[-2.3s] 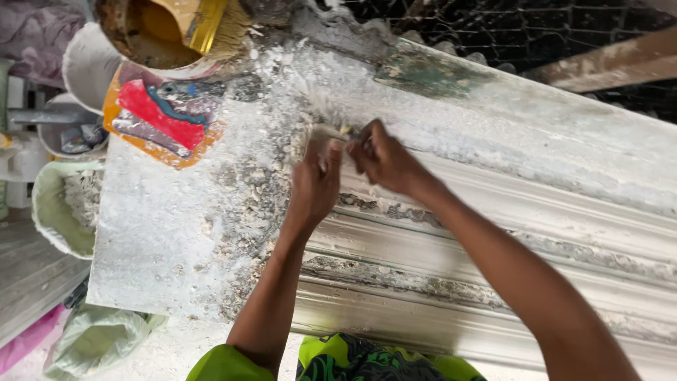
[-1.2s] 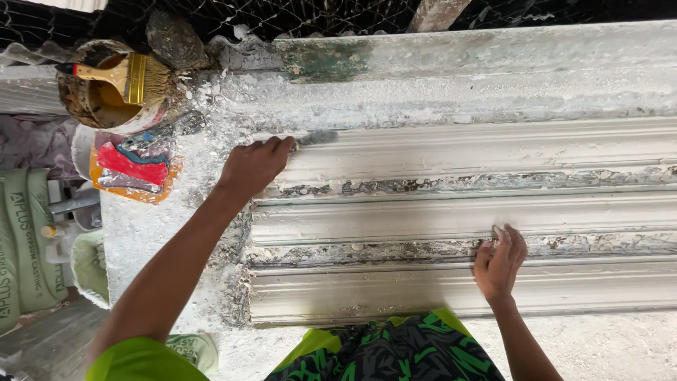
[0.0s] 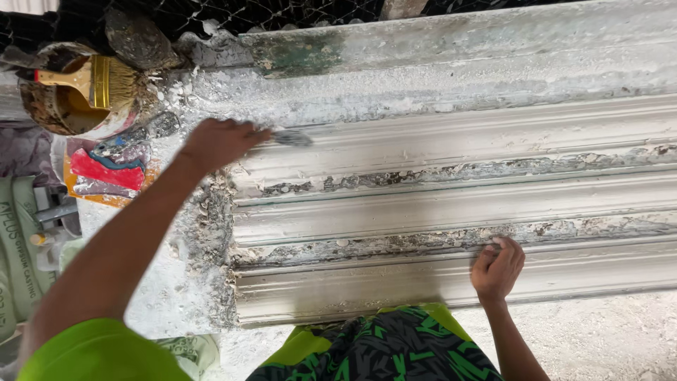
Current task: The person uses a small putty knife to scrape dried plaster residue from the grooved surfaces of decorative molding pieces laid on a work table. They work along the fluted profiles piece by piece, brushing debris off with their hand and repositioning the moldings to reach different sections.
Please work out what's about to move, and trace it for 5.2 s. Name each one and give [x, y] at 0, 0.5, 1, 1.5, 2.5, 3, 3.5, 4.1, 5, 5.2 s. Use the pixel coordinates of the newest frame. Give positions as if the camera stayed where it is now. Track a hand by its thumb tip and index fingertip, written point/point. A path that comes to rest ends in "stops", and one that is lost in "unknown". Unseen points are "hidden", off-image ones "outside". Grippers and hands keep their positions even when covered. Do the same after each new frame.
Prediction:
small putty knife: [284, 138] [312, 134] [390, 125] [454, 116] [601, 102] [621, 102] [637, 99] outside outside outside
small flat scraper blade: [493, 247] [489, 245] [487, 248] [482, 239] [656, 222] [639, 225] outside outside outside outside
left hand: [251, 150]/[274, 131] [273, 135]/[301, 127] [358, 122]/[373, 116] [428, 112]/[441, 109] [581, 98]/[587, 95] [589, 97]/[608, 93] [611, 96]/[633, 89] [658, 90]/[667, 81] outside outside
right hand: [492, 249]/[496, 241] [484, 245]/[491, 238] [480, 246]/[490, 238] [477, 246]/[487, 235] [651, 225]/[666, 210] [629, 228]/[642, 214] outside outside outside outside

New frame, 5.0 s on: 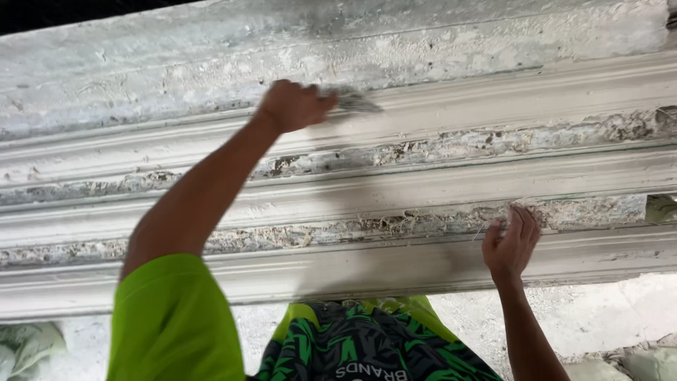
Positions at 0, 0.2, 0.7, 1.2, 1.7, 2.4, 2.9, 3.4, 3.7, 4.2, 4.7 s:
small putty knife: [349, 103] [365, 99] [445, 83] [466, 80] [467, 78] [498, 79] [519, 79] [569, 74] [614, 66] [626, 64] [641, 64]
small flat scraper blade: [504, 221] [509, 218] [507, 217] [492, 216] [654, 211] [640, 212] [638, 212] [633, 213] stops
left hand: [321, 118]/[330, 93] [337, 107]/[347, 89] [418, 81]/[427, 70] [441, 73]/[443, 66] [443, 75]/[452, 62] [466, 81]/[479, 68] [487, 81]/[496, 68] [538, 75]/[555, 58] [580, 59]/[587, 51] [590, 57]/[609, 44] [605, 61]/[616, 50]
right hand: [500, 221]/[511, 209] [504, 219]/[515, 209] [506, 219]/[518, 208] [481, 220]/[499, 206] [649, 212]/[663, 196] [639, 213]/[644, 204] [631, 215]/[641, 202] [627, 217]/[639, 203] [626, 215]/[638, 202] [623, 217]/[637, 204] [621, 217]/[630, 213]

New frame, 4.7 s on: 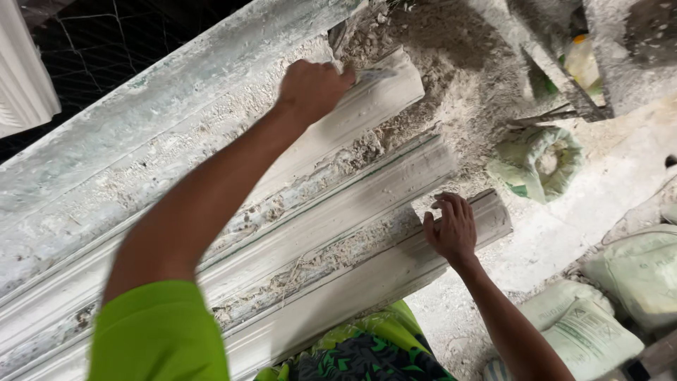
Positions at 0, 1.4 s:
small putty knife: [368, 75] [294, 72]
left hand: [336, 87]/[343, 70] [278, 83]/[285, 84]

